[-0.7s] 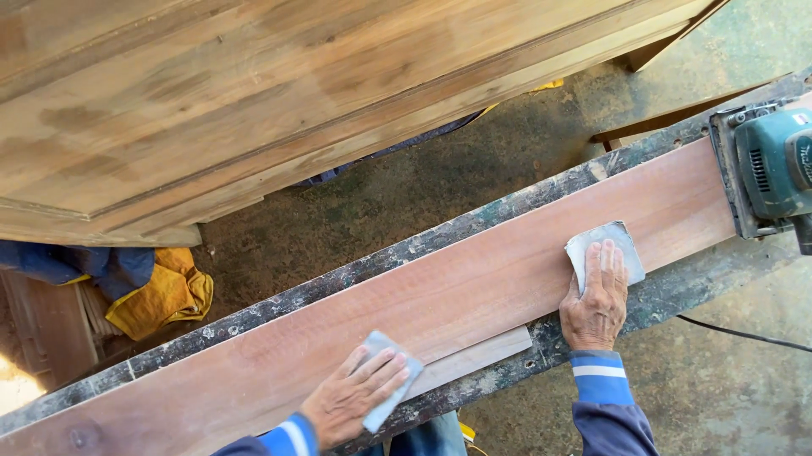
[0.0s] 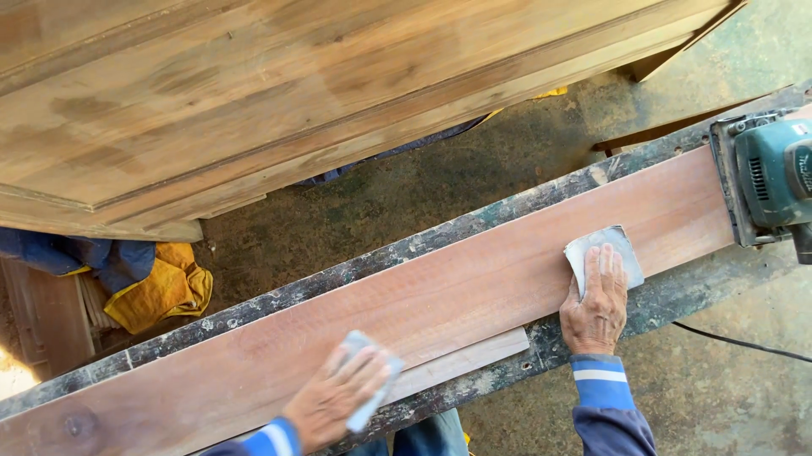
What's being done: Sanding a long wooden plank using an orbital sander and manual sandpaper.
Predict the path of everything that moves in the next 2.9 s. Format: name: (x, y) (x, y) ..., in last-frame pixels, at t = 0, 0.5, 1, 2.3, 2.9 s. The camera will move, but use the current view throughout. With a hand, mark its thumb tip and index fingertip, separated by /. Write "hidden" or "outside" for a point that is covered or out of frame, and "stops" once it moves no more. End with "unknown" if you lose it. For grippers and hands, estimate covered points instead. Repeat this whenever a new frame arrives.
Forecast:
blue-gray folded sandpaper: (369, 377) (366, 386) (459, 344) (205, 387) (339, 349)
worn gray-white sandpaper: (603, 258) (604, 260) (604, 260) (462, 301) (596, 251)
left hand: (362, 403)/(389, 367) (355, 409)/(385, 377) (448, 360)/(473, 335) (236, 403)/(226, 369) (335, 368)/(355, 339)
right hand: (577, 274)/(594, 247) (575, 274)/(593, 250) (578, 274)/(593, 249) (453, 328)/(459, 291) (568, 262)/(590, 239)

